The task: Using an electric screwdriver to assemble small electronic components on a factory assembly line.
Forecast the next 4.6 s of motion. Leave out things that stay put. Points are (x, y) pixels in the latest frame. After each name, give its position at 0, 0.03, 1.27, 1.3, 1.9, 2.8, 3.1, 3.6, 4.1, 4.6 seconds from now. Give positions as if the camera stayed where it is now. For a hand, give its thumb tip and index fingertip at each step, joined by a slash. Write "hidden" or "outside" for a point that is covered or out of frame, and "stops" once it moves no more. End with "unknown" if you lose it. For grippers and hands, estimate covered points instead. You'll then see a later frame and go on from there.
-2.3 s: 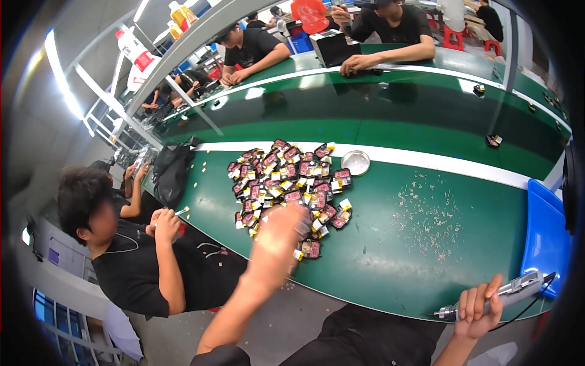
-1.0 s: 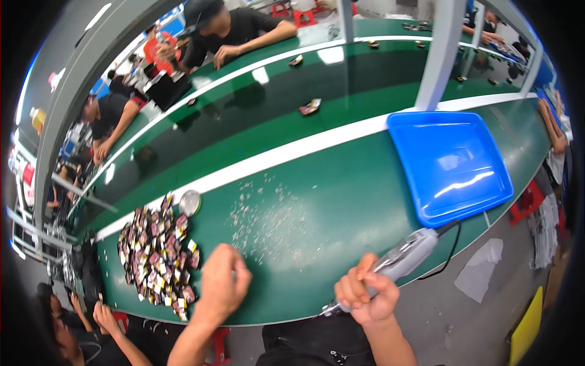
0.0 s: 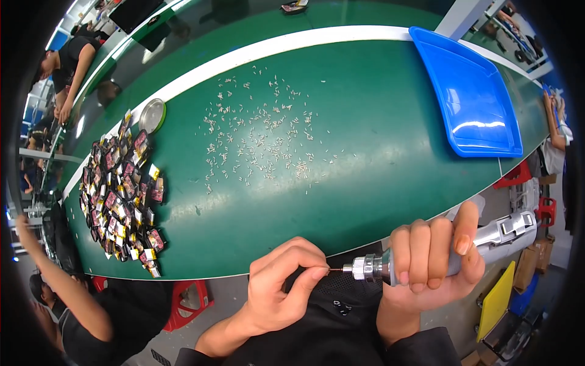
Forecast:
silver electric screwdriver: (452, 251) (453, 251) (418, 204) (418, 204) (433, 227) (389, 253) (451, 232) (409, 206) (413, 205) (444, 198)
small black and pink electronic module: (294, 6) (294, 6) (272, 12) (271, 12) (329, 229) (308, 233) (305, 234) (304, 228) (302, 237) (76, 229)
left hand: (323, 266)/(322, 268) (326, 266)/(322, 267) (260, 26)/(259, 9) (257, 26)/(258, 9) (285, 253)/(300, 222) (298, 262)/(307, 234) (301, 261)/(306, 241) (301, 260)/(307, 243) (296, 271)/(304, 241) (117, 230)/(104, 207)
right hand: (476, 238)/(464, 241) (476, 242)/(463, 245) (393, 205)/(388, 204) (393, 204)/(388, 203) (420, 233)/(413, 230) (366, 262)/(357, 261) (463, 232)/(436, 237) (432, 197)/(408, 214) (338, 234)/(360, 229) (441, 196)/(434, 200)

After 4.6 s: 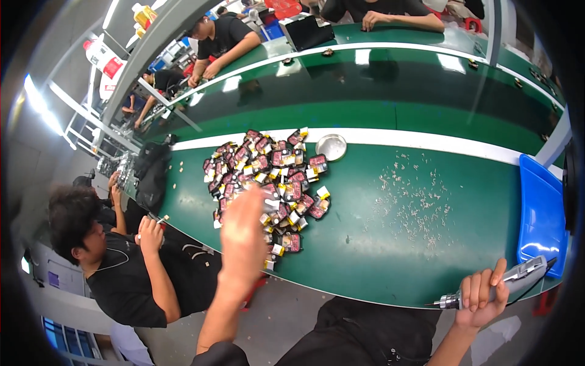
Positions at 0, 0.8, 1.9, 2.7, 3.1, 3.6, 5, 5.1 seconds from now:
silver electric screwdriver: (501, 285) (487, 290) (489, 291) (492, 311) (494, 308) (502, 301) (501, 292) (499, 294)
left hand: (259, 216)/(262, 192) (354, 190)/(361, 179) (386, 264)/(391, 260) (410, 319)/(416, 318) (408, 309)/(418, 307) unknown
right hand: (500, 282)/(495, 285) (483, 288)/(478, 288) (487, 288)/(482, 289) (514, 304)/(509, 304) (511, 301)/(505, 302) (498, 294)/(495, 294) (496, 287)/(491, 286) (491, 286)/(487, 284)

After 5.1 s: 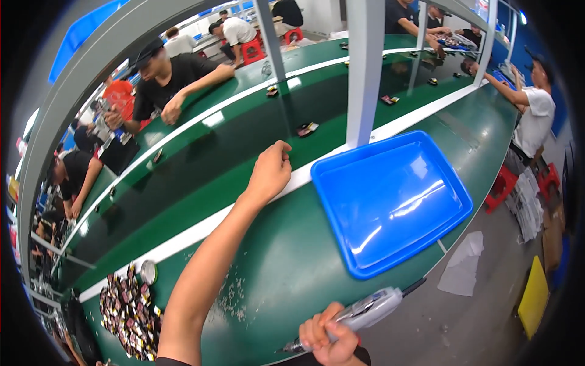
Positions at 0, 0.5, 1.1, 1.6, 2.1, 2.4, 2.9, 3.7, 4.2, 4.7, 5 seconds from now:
silver electric screwdriver: (350, 319) (360, 314) (334, 323) (341, 330) (305, 364) (293, 365) outside (263, 346) (250, 353) (303, 333) (314, 320)
small black and pink electronic module: (307, 129) (304, 135) (193, 330) (230, 358) (240, 356) (248, 356) (255, 355) (264, 353) (259, 353) (144, 356) hidden
left hand: (280, 161)/(283, 150) (292, 143)/(294, 129) (212, 343)/(205, 315) outside/(240, 347) (247, 359)/(248, 349) (254, 361)/(253, 351) outside/(253, 353) (257, 362)/(257, 354) outside/(254, 348) (170, 352)/(157, 339) (113, 326)/(104, 315)
right hand: (328, 321)/(322, 322) (323, 330)/(318, 330) (338, 321)/(336, 322) (344, 320)/(341, 323) outside outside outside (257, 349)/(269, 349) (233, 363)/(255, 359) (296, 331)/(298, 331) (308, 314)/(306, 316)

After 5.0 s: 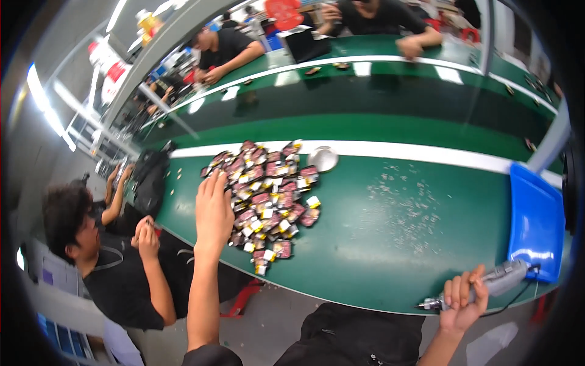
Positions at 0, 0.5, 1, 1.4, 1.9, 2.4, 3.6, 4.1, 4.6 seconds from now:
silver electric screwdriver: (480, 286) (481, 293) (481, 296) (480, 292) (474, 327) (478, 324) (498, 300) (507, 297) (503, 296)
small black and pink electronic module: (530, 144) (530, 144) (530, 144) (530, 144) (530, 144) (530, 144) (530, 144) (515, 137) (517, 178)
left hand: (227, 193)/(223, 176) (356, 197)/(361, 189) (357, 202)/(359, 199) (379, 281)/(377, 279) (390, 319)/(392, 325) (397, 319)/(395, 321) (470, 173)/(471, 166) (496, 148)/(501, 132) (445, 197)/(464, 175)
right hand: (480, 279)/(475, 280) (475, 291)/(471, 290) (478, 289)/(474, 290) (484, 286)/(478, 288) (496, 318)/(487, 320) (495, 316)/(487, 318) (502, 288)/(500, 286) (501, 294)/(495, 294) (501, 295)/(495, 297)

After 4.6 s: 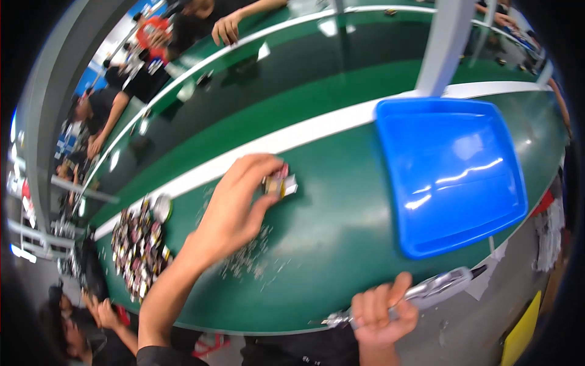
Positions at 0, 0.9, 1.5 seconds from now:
silver electric screwdriver: (411, 297) (281, 354) (303, 344)
small black and pink electronic module: (279, 183) (229, 326) (257, 321)
left hand: (272, 200)/(283, 166) (251, 321)/(250, 309) (261, 337)/(260, 319)
right hand: (406, 298)/(395, 301) (268, 354)/(262, 352) (274, 345)/(275, 342)

